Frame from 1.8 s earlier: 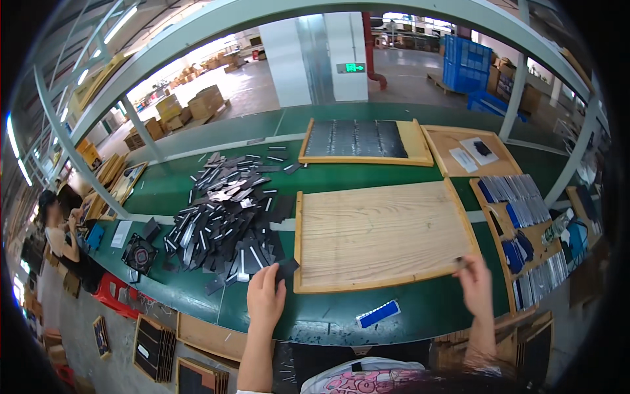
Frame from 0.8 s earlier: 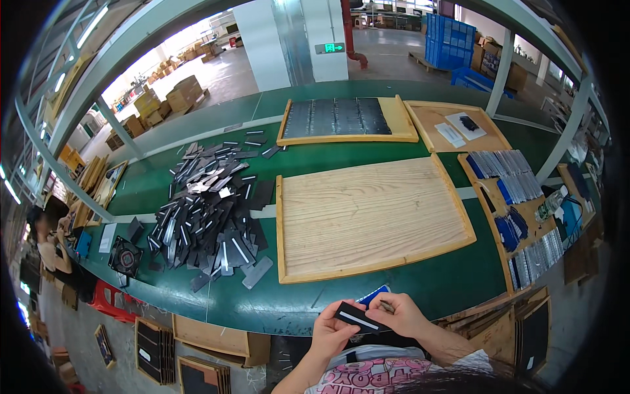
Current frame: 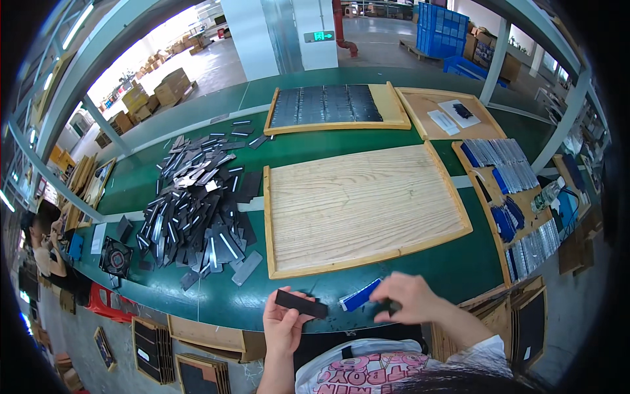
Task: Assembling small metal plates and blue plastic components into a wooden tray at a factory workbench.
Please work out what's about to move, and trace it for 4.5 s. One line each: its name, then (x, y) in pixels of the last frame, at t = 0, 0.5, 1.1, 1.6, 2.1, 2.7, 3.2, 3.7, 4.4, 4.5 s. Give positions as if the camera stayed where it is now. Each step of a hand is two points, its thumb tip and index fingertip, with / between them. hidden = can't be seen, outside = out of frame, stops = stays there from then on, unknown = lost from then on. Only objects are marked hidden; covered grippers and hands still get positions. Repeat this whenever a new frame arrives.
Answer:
black rectangular plate: (301, 303) (321, 293) (319, 286) (316, 283) (344, 284) stops
thin blue strip: (361, 295) (361, 295) (361, 292) (363, 293) (352, 282) (349, 282) (350, 281) (351, 280) stops
small olive-green tool: (385, 313) (384, 301) (382, 303) (386, 303) (384, 294) stops
left hand: (296, 310)/(288, 289) (323, 306)/(309, 287) (323, 299)/(308, 280) (320, 296)/(305, 278) (348, 301)/(335, 280) (352, 300)/(339, 279) stops
right hand: (376, 323)/(374, 303) (372, 303)/(366, 283) (370, 303)/(363, 289) (373, 304)/(366, 289) (363, 300)/(361, 278) (361, 297)/(358, 276) (363, 296)/(359, 277) (363, 296)/(359, 276) (358, 298)/(360, 276) (358, 298)/(359, 276)

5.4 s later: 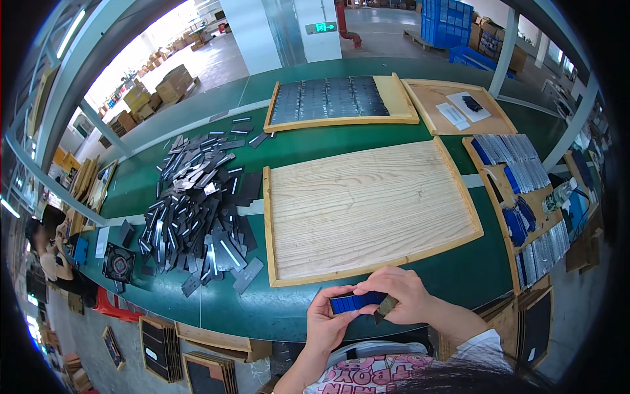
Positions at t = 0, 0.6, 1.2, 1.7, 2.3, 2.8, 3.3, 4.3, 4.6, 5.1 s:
black rectangular plate: (351, 295) (352, 297) (352, 292) (352, 294) (360, 293) (362, 295) (361, 293) (297, 175) (293, 174) (299, 176)
small olive-green tool: (386, 306) (384, 308) (392, 283) (392, 282) (385, 278) (402, 270) (403, 283) (309, 173) (305, 171) (312, 174)
left hand: (357, 313)/(346, 291) (357, 313)/(343, 291) (352, 303)/(332, 279) (351, 299)/(328, 277) (346, 299)/(334, 276) (339, 301)/(328, 278) (334, 297)/(339, 292) (344, 291)/(353, 274) (346, 293)/(355, 274) (345, 292)/(347, 271)
right hand: (361, 310)/(363, 288) (363, 309)/(363, 288) (371, 299)/(370, 266) (371, 295)/(370, 265) (363, 297)/(369, 260) (379, 279)/(380, 263) (377, 312)/(369, 268) (302, 182)/(301, 165) (299, 181)/(297, 163) (307, 182)/(303, 165)

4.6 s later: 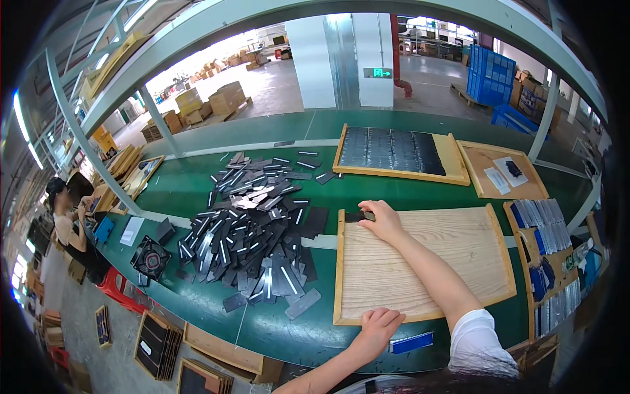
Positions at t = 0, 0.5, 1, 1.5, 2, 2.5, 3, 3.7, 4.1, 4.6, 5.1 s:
black rectangular plate: (358, 217) (363, 219) (372, 212) stops
black rectangular plate: hidden hidden hidden hidden hidden (392, 346) (408, 349) (383, 320) (382, 317) (401, 322) (401, 321)
thin blue strip: (411, 343) (411, 343) (411, 343) (411, 343) (411, 343) hidden hidden (407, 345) (409, 345) (411, 331) (411, 329)
small olive-green tool: (369, 216) (375, 219) (386, 262) (429, 313) (440, 310) (426, 333) (421, 338) (426, 350) (430, 349) (439, 335) (436, 335)
bunch of black plates with white strips: (276, 277) (276, 277) (276, 277) (279, 284) (299, 298) (301, 303) stops
left hand: (390, 331)/(403, 315) (393, 330)/(400, 311) (313, 322)/(311, 313) (274, 273)/(270, 269) (319, 315)/(314, 311) (391, 355)/(392, 334) (399, 355)/(398, 332) (382, 333)/(372, 313) (382, 330)/(372, 310) (398, 339)/(394, 318) (401, 339)/(396, 317)
right hand: (362, 224)/(363, 207) (369, 226)/(369, 210) (378, 269)/(374, 252) (421, 320)/(420, 308) (434, 315)/(437, 306) (405, 345)/(405, 336) (405, 350)/(416, 337) (413, 351)/(414, 338) (415, 352)/(416, 338) (417, 340)/(422, 321) (417, 337)/(423, 319)

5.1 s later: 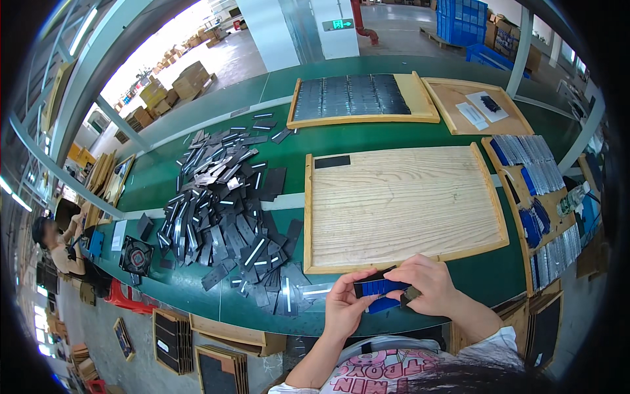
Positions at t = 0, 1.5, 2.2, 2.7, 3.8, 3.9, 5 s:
black rectangular plate: (374, 278) (376, 283) (374, 278) (373, 280) (387, 278) (388, 279) (332, 166)
thin blue strip: (385, 287) (380, 288) (373, 280) (373, 281) (387, 279) (388, 280) (332, 167)
small olive-green tool: (411, 294) (410, 294) (423, 273) (413, 273) (437, 255) (437, 255) (343, 162)
left hand: (377, 298)/(367, 275) (377, 301)/(367, 277) (373, 293)/(357, 272) (371, 287)/(351, 271) (353, 286)/(350, 277) (354, 287)/(353, 278) (312, 296)/(320, 282)
right hand: (391, 296)/(392, 277) (388, 296)/(389, 276) (398, 285)/(402, 256) (392, 283)/(395, 256) (407, 264)/(410, 248) (407, 265)/(410, 248) (337, 173)/(335, 157)

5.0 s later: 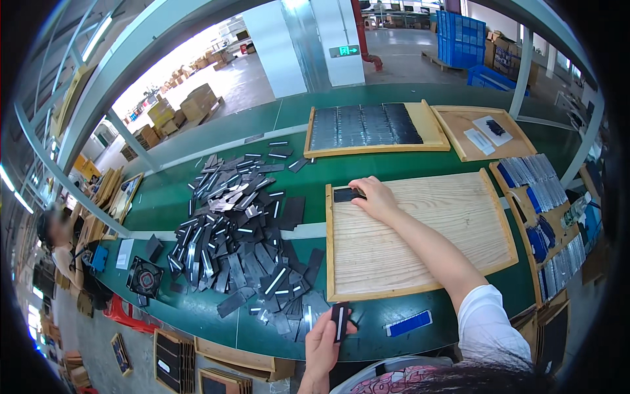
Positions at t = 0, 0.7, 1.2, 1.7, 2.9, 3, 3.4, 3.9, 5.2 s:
black rectangular plate: (340, 322) (360, 315) (370, 310) (375, 308) (378, 303) (368, 300) (385, 304) (394, 306) (398, 307)
thin blue strip: (408, 323) (408, 323) (408, 324) (407, 324) (408, 322) (408, 324) (412, 322) (406, 310) (405, 309)
small olive-green tool: (360, 192) (361, 254) (404, 342) (427, 326) (435, 316) (429, 322) (441, 315) (435, 308) (433, 310)
left hand: (335, 322)/(342, 309) (350, 318)/(355, 299) (362, 315)/(362, 295) (375, 319)/(363, 300) (380, 316)/(367, 299) (372, 312)/(358, 297) (386, 317)/(374, 301) (397, 321)/(387, 302) (400, 323)/(390, 303)
right hand: (354, 202)/(352, 187) (352, 265)/(356, 251) (391, 356)/(396, 340) (413, 331)/(412, 317) (412, 331)/(412, 312) (413, 333)/(411, 316) (417, 331)/(415, 310) (409, 321)/(415, 298) (410, 319)/(413, 297)

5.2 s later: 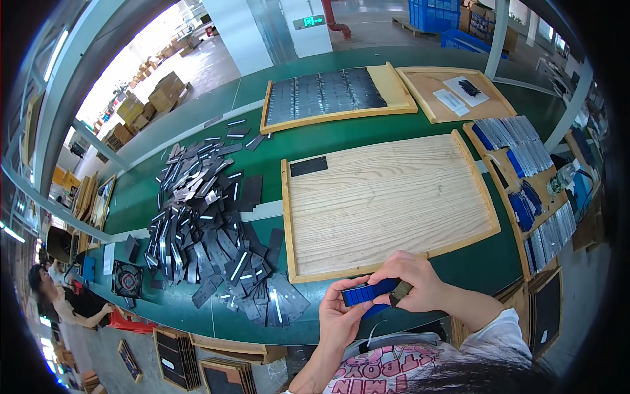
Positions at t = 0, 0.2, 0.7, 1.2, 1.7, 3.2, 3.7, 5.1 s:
black rectangular plate: (363, 288) (364, 288) (364, 287) (365, 288) (364, 288) (367, 283) (370, 287) (308, 174)
thin blue strip: (369, 292) (369, 292) (369, 291) (371, 293) (369, 292) (368, 283) (371, 288) (308, 174)
small olive-green tool: (401, 292) (400, 293) (400, 291) (400, 293) (400, 292) (405, 271) (410, 261) (320, 170)
left hand: (369, 304)/(355, 283) (370, 304)/(356, 283) (370, 304)/(356, 283) (372, 304)/(356, 283) (369, 305)/(357, 283) (353, 291)/(340, 277) (353, 294)/(346, 282) (291, 306)/(273, 289)
right hand: (376, 301)/(376, 279) (376, 301)/(375, 280) (376, 299)/(376, 278) (377, 300)/(375, 280) (375, 301)/(377, 279) (383, 285)/(383, 254) (385, 273)/(388, 245) (316, 180)/(312, 164)

